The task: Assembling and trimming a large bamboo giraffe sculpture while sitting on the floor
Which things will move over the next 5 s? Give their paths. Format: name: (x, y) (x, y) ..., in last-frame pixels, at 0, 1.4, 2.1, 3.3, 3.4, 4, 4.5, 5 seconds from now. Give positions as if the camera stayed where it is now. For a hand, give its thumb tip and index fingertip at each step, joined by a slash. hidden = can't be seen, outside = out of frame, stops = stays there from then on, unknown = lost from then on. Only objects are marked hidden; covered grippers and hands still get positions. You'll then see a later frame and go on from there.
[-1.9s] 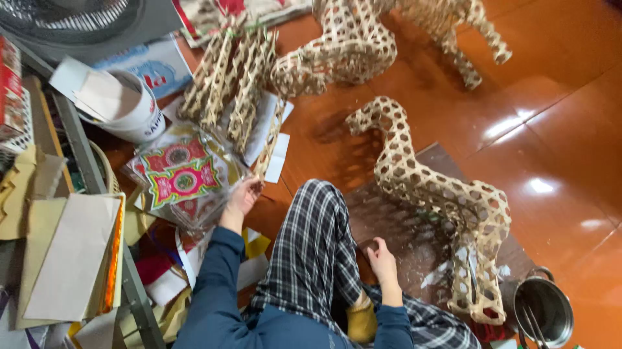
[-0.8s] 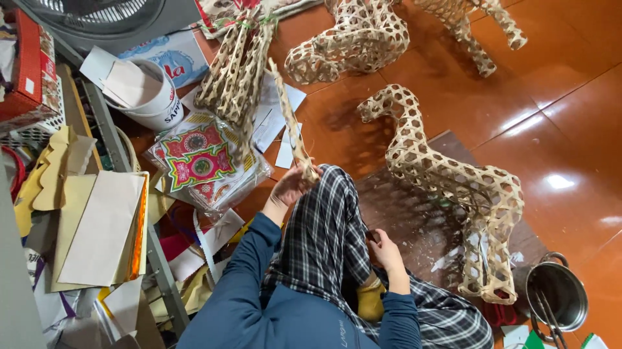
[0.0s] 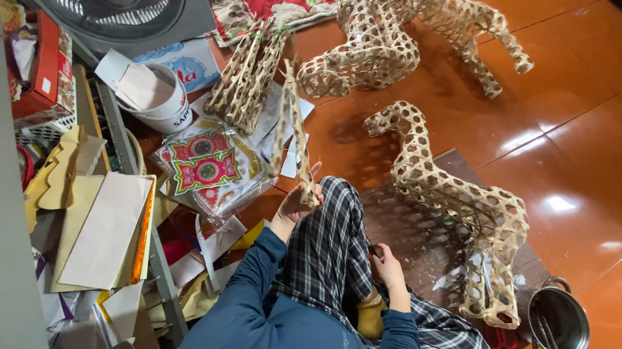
long woven bamboo leg piece: (299, 141) (435, 157) (419, 150) (444, 185) (443, 177) (384, 179) (368, 181) (383, 179)
left hand: (302, 184)/(320, 163) (368, 254)/(393, 230) (366, 246)/(380, 226) (382, 261)/(392, 243) (387, 262)/(397, 242) (389, 249)/(393, 242) (389, 219)/(391, 224) (392, 248)/(396, 241)
right hand: (373, 258)/(379, 244) (370, 261)/(375, 249) (370, 257)/(371, 242) (403, 243)/(386, 258) (406, 236)/(389, 239) (383, 272)/(390, 255) (385, 276)/(398, 266) (388, 269)/(400, 260)

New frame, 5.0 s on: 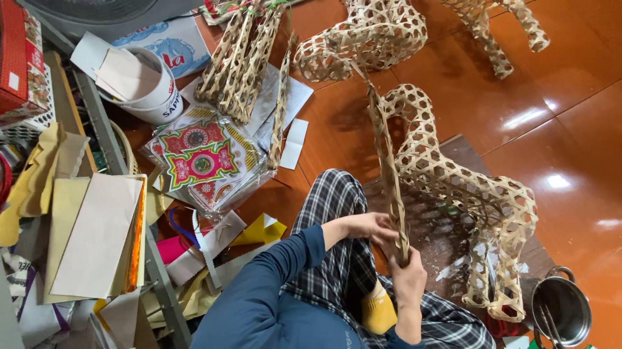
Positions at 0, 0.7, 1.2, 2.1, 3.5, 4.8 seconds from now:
long woven bamboo leg piece: (387, 167) (361, 153) (369, 155) (328, 142) (344, 140) (217, 116)
red-handled scissors: (501, 325) (501, 325) (501, 325) hidden hidden (351, 197)
left hand: (396, 238)/(400, 230) (387, 223)/(388, 218) (387, 225)/(392, 221) (381, 200)/(383, 202) (377, 205)/(376, 203) (326, 155)/(315, 144)
right hand: (392, 258)/(405, 249) (407, 250)/(402, 245) (405, 254)/(403, 246) (396, 231)/(397, 231) (476, 322)/(481, 323) (329, 215)/(349, 195)

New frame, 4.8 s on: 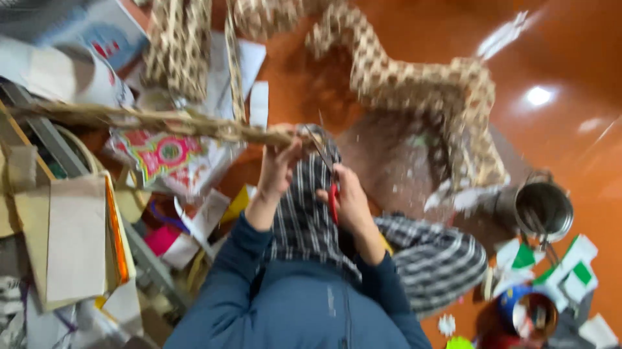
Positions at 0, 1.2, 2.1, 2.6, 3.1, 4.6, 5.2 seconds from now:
long woven bamboo leg piece: (170, 121) (121, 106) (119, 101) (161, 88) (359, 106) (441, 121) (416, 120)
red-handled scissors: (331, 174) (286, 168) (281, 178) (367, 185) (480, 225) (489, 253) (489, 253)
left hand: (300, 132)/(287, 123) (262, 148)/(246, 136) (259, 153)/(246, 146) (299, 154)/(284, 143) (383, 168)/(379, 166) (404, 220)/(401, 205) (394, 214)/(390, 199)
right hand: (317, 195)/(334, 168) (275, 180)/(278, 169) (280, 194)/(273, 178) (355, 188)/(355, 181) (485, 238)/(489, 225) (404, 202)/(402, 202) (419, 204)/(422, 201)

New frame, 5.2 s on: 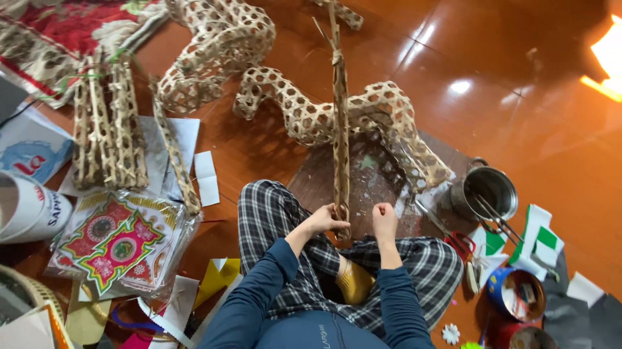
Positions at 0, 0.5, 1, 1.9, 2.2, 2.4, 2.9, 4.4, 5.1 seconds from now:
long woven bamboo leg piece: (340, 136) (356, 131) (341, 159) (323, 167) (323, 174) (334, 207) (348, 207) (350, 215) (351, 216)
left hand: (353, 225)/(345, 212) (358, 237)/(351, 230) (310, 149)/(309, 147) (293, 138)/(291, 131) (296, 141)/(293, 135) (309, 150)/(305, 146) (294, 124)/(286, 117) (272, 115)/(272, 114) (273, 117)/(274, 119)
right hand: (374, 207)/(375, 203) (349, 207)/(361, 193) (373, 232)/(384, 206) (384, 265)/(390, 231) (377, 270)/(388, 239) (363, 238)/(368, 214) (349, 189)/(353, 178) (356, 202)/(358, 193) (355, 203)/(357, 194)

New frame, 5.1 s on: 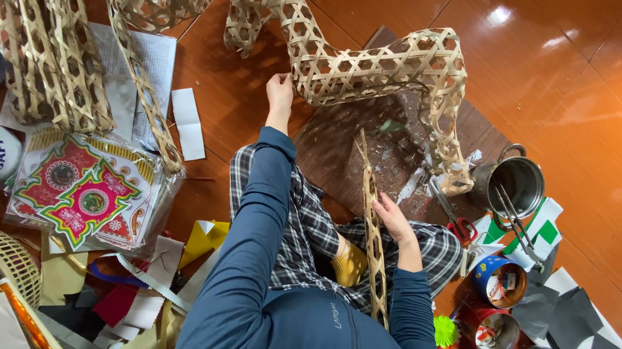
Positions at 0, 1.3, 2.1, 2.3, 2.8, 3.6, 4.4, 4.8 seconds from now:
long woven bamboo leg piece: (374, 236) (370, 222) stops
woven bamboo giraffe body with two legs: (367, 73) (363, 69) (362, 64) (359, 61) (371, 58) (374, 52) (383, 54) (385, 57)
red-handled scissors: (455, 221) (460, 222) (402, 172) (404, 173) (337, 151) (334, 125) (337, 124) (426, 175)
left hand: (290, 72)/(291, 74) (288, 74)/(290, 78) (303, 77)/(298, 87) (306, 82)/(301, 89) (305, 90)/(305, 92) (302, 91)/(304, 92) (300, 85)/(302, 84) (279, 90)/(279, 91)
right hand: (372, 201)/(374, 188) (438, 206)/(449, 196) (401, 189)/(414, 167) (400, 189)/(413, 165) (339, 165)/(334, 170) (335, 140)/(330, 151) (333, 133)/(331, 144) (418, 179)/(422, 176)

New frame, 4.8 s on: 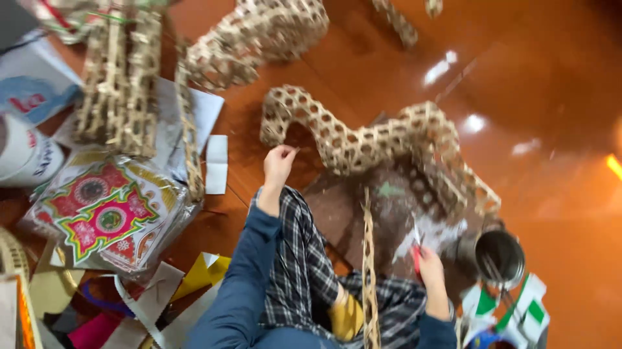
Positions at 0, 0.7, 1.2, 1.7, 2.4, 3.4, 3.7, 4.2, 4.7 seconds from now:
long woven bamboo leg piece: (368, 276) (368, 276) (368, 276) (368, 276) (368, 276) (416, 327) (387, 263) (427, 328) outside
woven bamboo giraffe body with two legs: (384, 141) (384, 141) (384, 141) (384, 141) (392, 151) (394, 163) (408, 193) (403, 176) (437, 191)
red-handled scissors: (417, 247) (441, 261) (459, 286) stops
left hand: (295, 153)/(294, 153) (224, 207)/(215, 198) (340, 190)/(340, 188) (328, 156)/(319, 155) (338, 152)/(337, 161) (334, 162)/(322, 159) (337, 193)/(328, 181) (333, 190)/(312, 160) (340, 199)/(313, 152)
right hand: (410, 251)/(413, 250) (437, 254)/(441, 260) (417, 233)/(419, 232) (416, 241)/(416, 238) (416, 249)/(414, 251) (380, 264)/(390, 239) (363, 246)/(378, 219) (363, 222)/(365, 207) (367, 224)/(375, 204)

